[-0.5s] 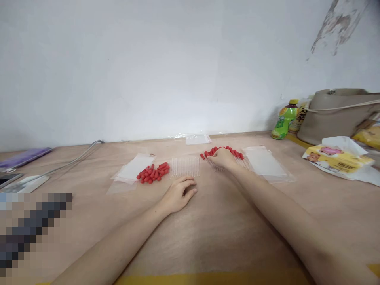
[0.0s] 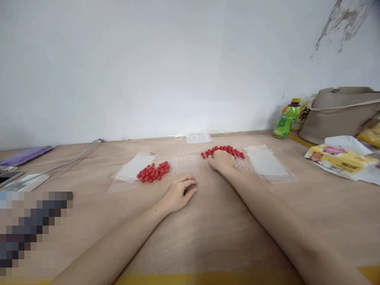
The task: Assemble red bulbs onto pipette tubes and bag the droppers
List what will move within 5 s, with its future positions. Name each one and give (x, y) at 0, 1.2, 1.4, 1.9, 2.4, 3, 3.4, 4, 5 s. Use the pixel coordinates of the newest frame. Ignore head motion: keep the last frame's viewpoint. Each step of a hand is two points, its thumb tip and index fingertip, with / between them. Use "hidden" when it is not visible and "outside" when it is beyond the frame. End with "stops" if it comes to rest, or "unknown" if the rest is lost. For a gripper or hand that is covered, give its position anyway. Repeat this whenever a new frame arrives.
red rubber bulb: hidden hidden (165, 162) (181, 166) (193, 182) (194, 185) (194, 186) (196, 190) (202, 178)
clear pipette tube: hidden (213, 171) (213, 172) (213, 173) (207, 179) (206, 184) (206, 186) (207, 189) (213, 181)
left hand: (196, 189)/(200, 185) (166, 158)/(167, 157) (164, 162)/(166, 162) (178, 164)/(181, 162) (196, 184)/(193, 180) (198, 186)/(199, 189) (199, 189)/(200, 188) (201, 193)/(202, 192) (196, 188)/(198, 177)
right hand: (212, 155)/(214, 158) (222, 175)/(219, 174) (223, 176)/(218, 173) (222, 175)/(218, 176) (214, 181)/(212, 182) (212, 185)/(208, 187) (212, 185)/(211, 188) (211, 187)/(213, 192) (215, 179)/(216, 186)

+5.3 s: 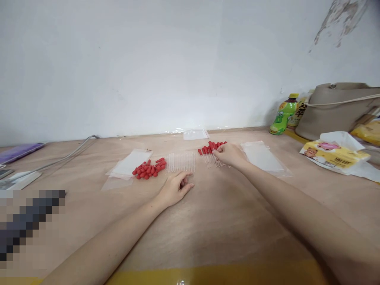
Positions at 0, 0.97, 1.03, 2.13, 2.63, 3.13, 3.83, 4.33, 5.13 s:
red rubber bulb: (150, 150) (150, 150) (150, 150) (159, 146) (191, 179) (190, 179) (191, 182) (191, 185) (198, 168)
clear pipette tube: hidden hidden hidden (207, 168) (204, 174) (202, 179) (203, 180) (202, 183) (208, 174)
left hand: (193, 185)/(194, 175) (193, 185)/(194, 184) (193, 185)/(194, 185) (161, 149)/(165, 145) (195, 183)/(188, 182) (194, 182)/(195, 178) (196, 185)/(197, 181) (196, 187)/(197, 185) (192, 184)/(192, 172)
right hand: (216, 153)/(219, 160) (197, 159)/(200, 161) (197, 159)/(200, 162) (214, 172)/(209, 168) (212, 176)/(208, 175) (208, 182)/(204, 181) (210, 179)/(208, 180) (207, 180)/(210, 186) (211, 173)/(212, 179)

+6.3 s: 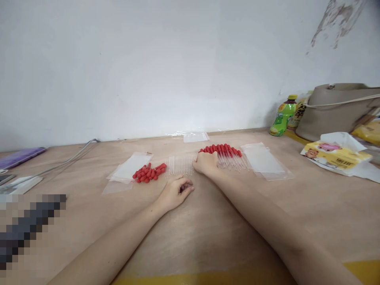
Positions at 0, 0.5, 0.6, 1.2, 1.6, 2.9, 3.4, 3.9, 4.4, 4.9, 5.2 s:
pile of red rubber bulbs: (149, 173) (149, 173) (149, 173) (153, 170) (163, 167) (168, 166) (164, 168) stops
red rubber bulb: hidden hidden hidden hidden hidden hidden (186, 179) (187, 178) (192, 189) (191, 187) (191, 191)
clear pipette tube: hidden hidden hidden (215, 170) (213, 171) (212, 170) (200, 177) (200, 180) (202, 187) (203, 187) (202, 190)
left hand: (192, 188)/(193, 188) (193, 188)/(193, 188) (191, 185)/(192, 183) (152, 164)/(149, 164) (164, 164)/(163, 164) (174, 162)/(173, 161) (191, 181)/(187, 181) (189, 180)/(191, 176) (194, 190)/(197, 191) (195, 190)/(197, 188) (196, 193)/(198, 190)
right hand: (195, 161)/(199, 162) (197, 162)/(199, 163) (198, 163)/(201, 165) (219, 173)/(222, 175) (219, 173)/(222, 175) (220, 173)/(222, 175) (209, 180)/(205, 180) (207, 183)/(202, 183) (209, 186)/(206, 188) (208, 185)/(211, 191) (205, 188)/(209, 197)

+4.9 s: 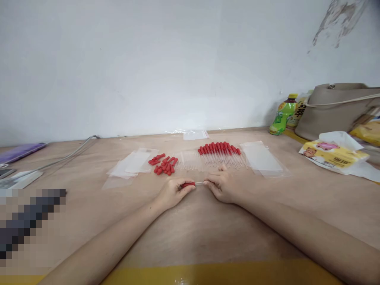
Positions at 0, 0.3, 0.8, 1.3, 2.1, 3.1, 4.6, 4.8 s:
red rubber bulb: (189, 184) (190, 187) (197, 173) (207, 148) hidden hidden hidden hidden
red rubber bulb: hidden hidden hidden hidden hidden (183, 168) (188, 183) (188, 185)
clear pipette tube: hidden hidden hidden hidden (198, 162) (210, 165) (200, 182) (200, 184)
left hand: (194, 187)/(196, 184) (194, 190)/(196, 187) (191, 186)/(191, 174) (191, 186)/(192, 185) (170, 163)/(169, 159) (186, 175)/(187, 168) (193, 187)/(195, 186) (194, 188)/(196, 188)
right hand: (206, 182)/(209, 187) (203, 184)/(207, 194) (210, 179)/(213, 187) (207, 152)/(210, 155) (199, 160)/(202, 162) (213, 170)/(208, 167) (205, 181)/(204, 184) (203, 183)/(204, 188)

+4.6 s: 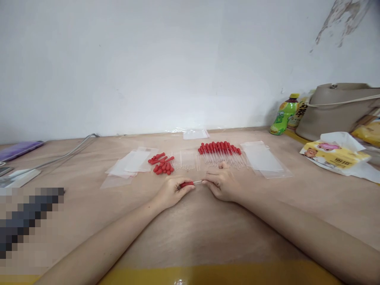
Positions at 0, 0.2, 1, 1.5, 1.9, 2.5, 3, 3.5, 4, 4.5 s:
red rubber bulb: (188, 184) (187, 185) (203, 156) (199, 150) (195, 149) stops
clear pipette tube: (199, 182) (200, 184) (216, 172) hidden hidden hidden hidden hidden hidden hidden
clear pipette tube: hidden hidden hidden hidden hidden hidden hidden (202, 162) (200, 171) (200, 174)
left hand: (193, 187)/(195, 186) (194, 188)/(195, 188) (188, 183)/(189, 173) (188, 183)/(188, 181) (188, 183)/(188, 180) (188, 183)/(188, 180) (187, 182)/(188, 180) (172, 160)/(171, 163) (177, 151)/(172, 150) (187, 179)/(182, 178)
right hand: (205, 181)/(204, 184) (203, 183)/(204, 188) (209, 166)/(212, 174) (199, 154)/(202, 156) (199, 154)/(202, 156) (196, 159)/(199, 160) (194, 156)/(198, 160) (204, 163)/(204, 165) (209, 176)/(203, 173) (209, 176)/(203, 175)

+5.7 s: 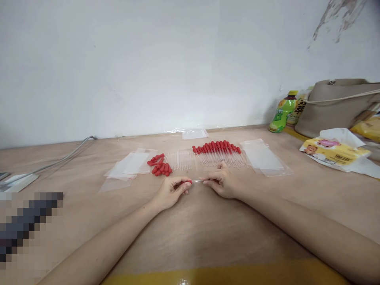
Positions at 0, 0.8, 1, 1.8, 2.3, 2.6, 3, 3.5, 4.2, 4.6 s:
red rubber bulb: (188, 182) (188, 186) (188, 187) (196, 151) stops
clear pipette tube: (198, 180) (200, 184) (199, 185) (207, 162) hidden hidden hidden hidden hidden hidden
red rubber bulb: hidden hidden hidden hidden hidden hidden hidden hidden (167, 151) (188, 179)
clear pipette tube: hidden hidden hidden hidden hidden hidden hidden (210, 167) (207, 167) (203, 175)
left hand: (191, 185)/(193, 186) (194, 188)/(195, 186) (194, 188)/(195, 187) (190, 185)/(191, 182) (190, 186)/(192, 185) (190, 185)/(192, 185) (190, 186)/(192, 186) (158, 153)/(157, 151) (169, 153)/(168, 154) (190, 180)/(192, 181)
right hand: (205, 181)/(200, 182) (206, 181)/(205, 186) (204, 184)/(203, 189) (210, 161)/(213, 168) (203, 151)/(207, 156) (196, 157)/(200, 160) (193, 158)/(196, 162) (216, 171)/(211, 169) (215, 171)/(210, 172) (210, 177)/(209, 177)

